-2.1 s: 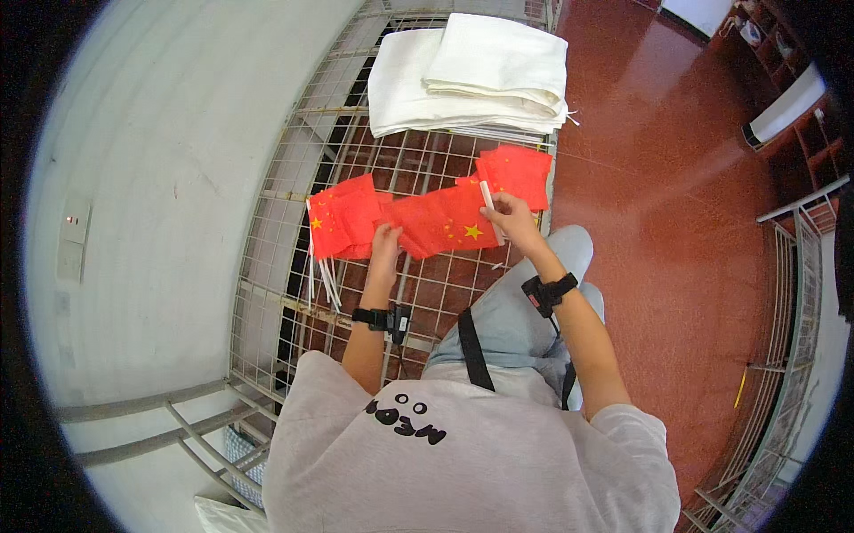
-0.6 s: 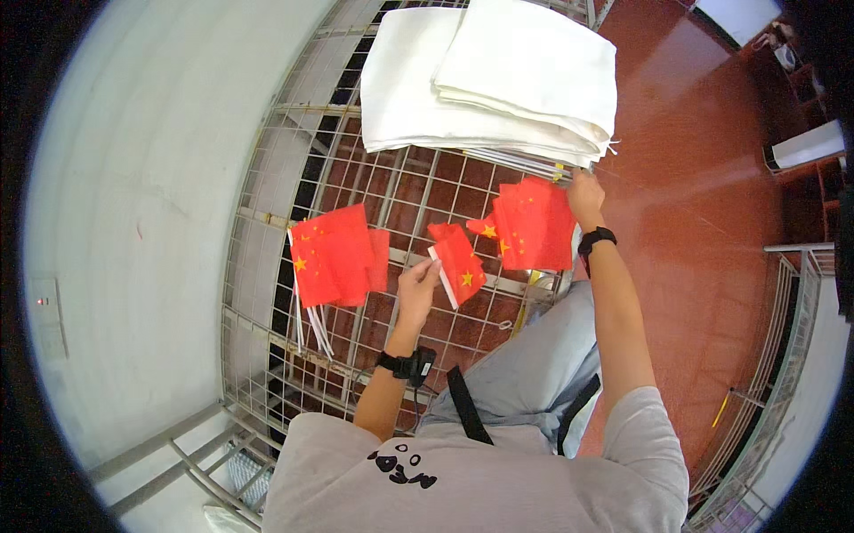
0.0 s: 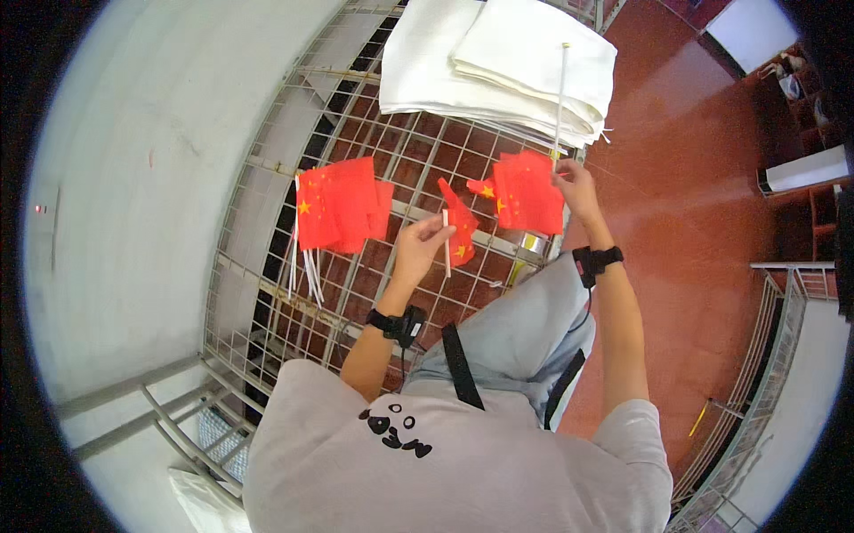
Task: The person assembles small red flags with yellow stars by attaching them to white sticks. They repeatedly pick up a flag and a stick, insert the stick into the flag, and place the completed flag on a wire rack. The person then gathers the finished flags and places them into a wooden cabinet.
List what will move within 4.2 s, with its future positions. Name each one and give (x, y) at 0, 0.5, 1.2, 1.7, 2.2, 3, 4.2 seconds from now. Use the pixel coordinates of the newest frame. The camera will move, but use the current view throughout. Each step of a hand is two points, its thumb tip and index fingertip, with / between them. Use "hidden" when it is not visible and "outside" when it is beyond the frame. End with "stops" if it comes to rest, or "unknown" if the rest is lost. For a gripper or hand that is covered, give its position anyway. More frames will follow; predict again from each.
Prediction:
small red flag with yellow stars: (459, 227) (467, 257) (467, 278) (468, 277) (471, 281) (480, 271) (485, 262)
white stick with gold tip: (559, 113) (543, 190) (553, 195) (558, 201) (543, 201) (554, 233) (460, 239)
left hand: (452, 229)/(450, 217) (468, 263)/(465, 255) (469, 266)/(467, 254) (469, 266)/(468, 254) (471, 267)/(471, 255) (470, 269)/(468, 257) (447, 263)/(448, 258)
right hand: (553, 174)/(555, 170) (491, 233)/(490, 226) (493, 242)/(492, 233) (495, 243)/(496, 237) (483, 258)/(483, 236) (589, 207)/(647, 191) (510, 226)/(507, 209)

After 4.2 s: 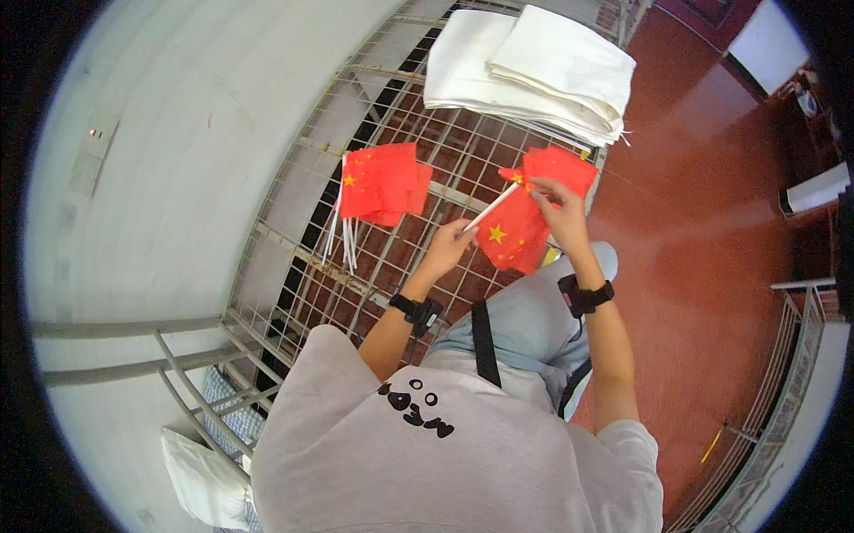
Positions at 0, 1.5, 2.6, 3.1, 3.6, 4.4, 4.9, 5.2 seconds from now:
small red flag with yellow stars: (512, 231) (504, 217) (434, 211) (449, 251) (456, 248) (486, 224) (480, 194) (497, 178)
white stick with gold tip: (491, 208) (484, 205) (563, 181) (576, 190) (575, 195) (490, 245) (487, 207) (482, 204)
left hand: (478, 232)/(479, 230) (460, 216)/(458, 211) (427, 188)/(427, 182) (471, 217)/(472, 213) (477, 221)/(475, 218) (496, 190)/(498, 187) (495, 182)/(495, 171) (479, 219)/(480, 196)
right hand: (536, 195)/(534, 180) (531, 187)/(527, 186) (656, 172)/(642, 166) (667, 166)/(659, 162) (661, 167)/(653, 164) (512, 198)/(507, 174) (487, 210)/(492, 193) (520, 180)/(517, 183)

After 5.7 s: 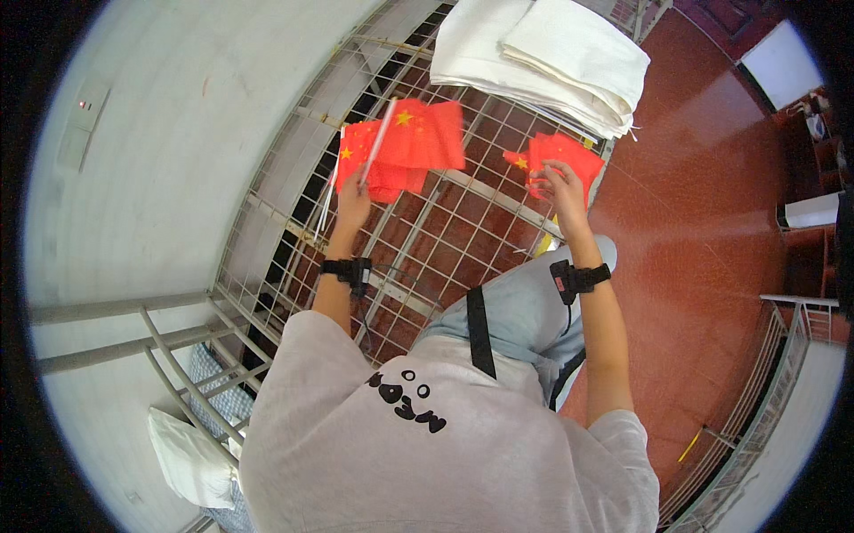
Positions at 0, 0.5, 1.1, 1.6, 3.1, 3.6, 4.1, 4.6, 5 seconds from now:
small red flag with yellow stars: (423, 135) (388, 150) stops
white stick with gold tip: (371, 160) (348, 178) stops
small red flag with yellow stars: hidden (555, 174) (553, 182) (530, 183) (501, 224) (494, 221) (485, 222) (484, 230) (481, 229)
white stick with gold tip: hidden hidden hidden (575, 124) (520, 130) (615, 174) (603, 189) (597, 193) (605, 196)
left hand: (364, 186)/(364, 167) (401, 171)/(384, 151) (535, 162)/(523, 157) (515, 158)/(506, 162) (496, 211)/(492, 187) (484, 201)/(486, 190) (483, 206)/(482, 201) (485, 199)/(492, 200) (488, 203)/(495, 205)
right hand: (548, 166)/(542, 162) (579, 168)/(579, 166) (577, 140)/(576, 135) (596, 151)/(599, 147) (509, 202)/(510, 203) (573, 175)/(550, 175) (555, 184)/(537, 191) stops

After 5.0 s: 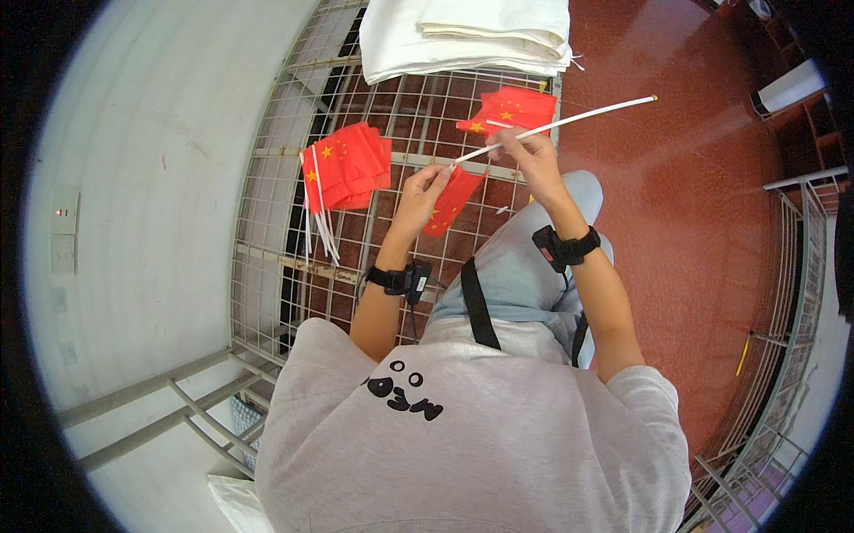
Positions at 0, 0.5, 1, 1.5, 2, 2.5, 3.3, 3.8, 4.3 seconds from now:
small red flag with yellow stars: (452, 200) (457, 202) (459, 203) (450, 202) (453, 201) (458, 188) (456, 197) (366, 150) (349, 168)
white stick with gold tip: (555, 124) (552, 126) (540, 111) (543, 129) (473, 150) (477, 149) (435, 180) (324, 182) (322, 205)
left hand: (447, 172)/(456, 172) (448, 172)/(456, 174) (455, 178)/(461, 178) (452, 178)/(455, 177) (444, 174)/(447, 172) (458, 162)/(460, 161) (453, 171)/(451, 157) (330, 192)/(330, 187) (347, 202)/(323, 194)
right hand: (503, 133)/(492, 145) (499, 140)/(488, 148) (478, 156)/(473, 139) (595, 90)/(626, 75) (515, 133)/(549, 93) (500, 148)/(531, 102) (476, 163)/(473, 149) (502, 113)/(499, 97) (538, 118)/(538, 115)

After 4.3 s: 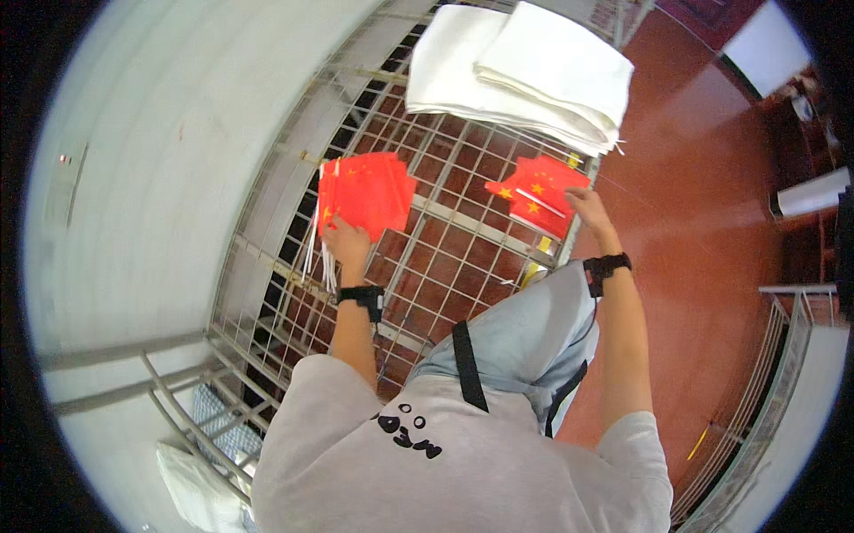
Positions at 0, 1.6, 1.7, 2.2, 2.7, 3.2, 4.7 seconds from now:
small red flag with yellow stars: (367, 193) (519, 250) (518, 251) (484, 260) (431, 215) (476, 262) (484, 301)
white stick with gold tip: (331, 224) (499, 243) (500, 244) (546, 214) (588, 210) (560, 204) (627, 224)
left hand: (357, 228)/(334, 212) (481, 250)/(480, 244) (488, 253)/(489, 245) (451, 239)/(449, 232) (413, 196)/(411, 190) (463, 217)/(462, 210) (508, 268)/(499, 262)
right hand: (567, 195)/(567, 190) (554, 212)/(544, 216) (552, 213)/(542, 216) (646, 202)/(632, 202) (637, 201)/(638, 201) (564, 196)/(567, 194) (651, 205)/(639, 206)

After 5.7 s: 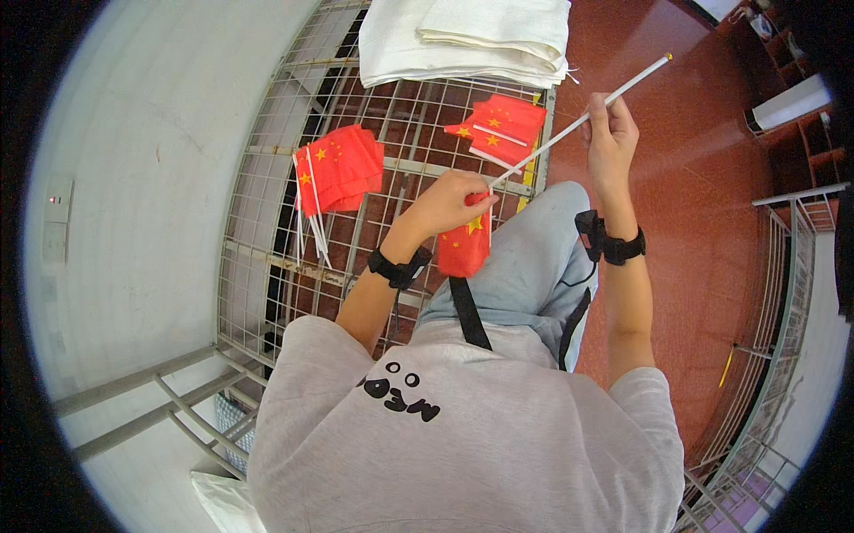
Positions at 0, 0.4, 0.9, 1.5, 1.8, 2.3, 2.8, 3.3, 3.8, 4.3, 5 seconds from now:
small red flag with yellow stars: (464, 237) (465, 242) (478, 221) (460, 214) (463, 183) (431, 113) (382, 132) (336, 174) stops
white stick with gold tip: (580, 120) (559, 109) (490, 147) (477, 199) (478, 196) (483, 127) (350, 186) (298, 212) stops
left hand: (493, 204)/(483, 199) (501, 212)/(487, 206) (491, 186)/(483, 185) (469, 163)/(467, 163) (453, 130)/(454, 133) (421, 128)/(409, 117) (344, 167)/(344, 164) (310, 206)/(298, 205) (494, 158)/(494, 160) (389, 165)/(384, 177) (486, 150)/(488, 141)
right hand: (593, 95)/(584, 104) (558, 96)/(551, 97) (499, 137)/(498, 111) (491, 148)/(470, 119) (476, 148)/(459, 114) (483, 150)/(485, 143) (452, 183)/(453, 146) (562, 120)/(532, 111) (532, 120)/(500, 116) (526, 110)/(523, 107) (531, 103)/(530, 99)

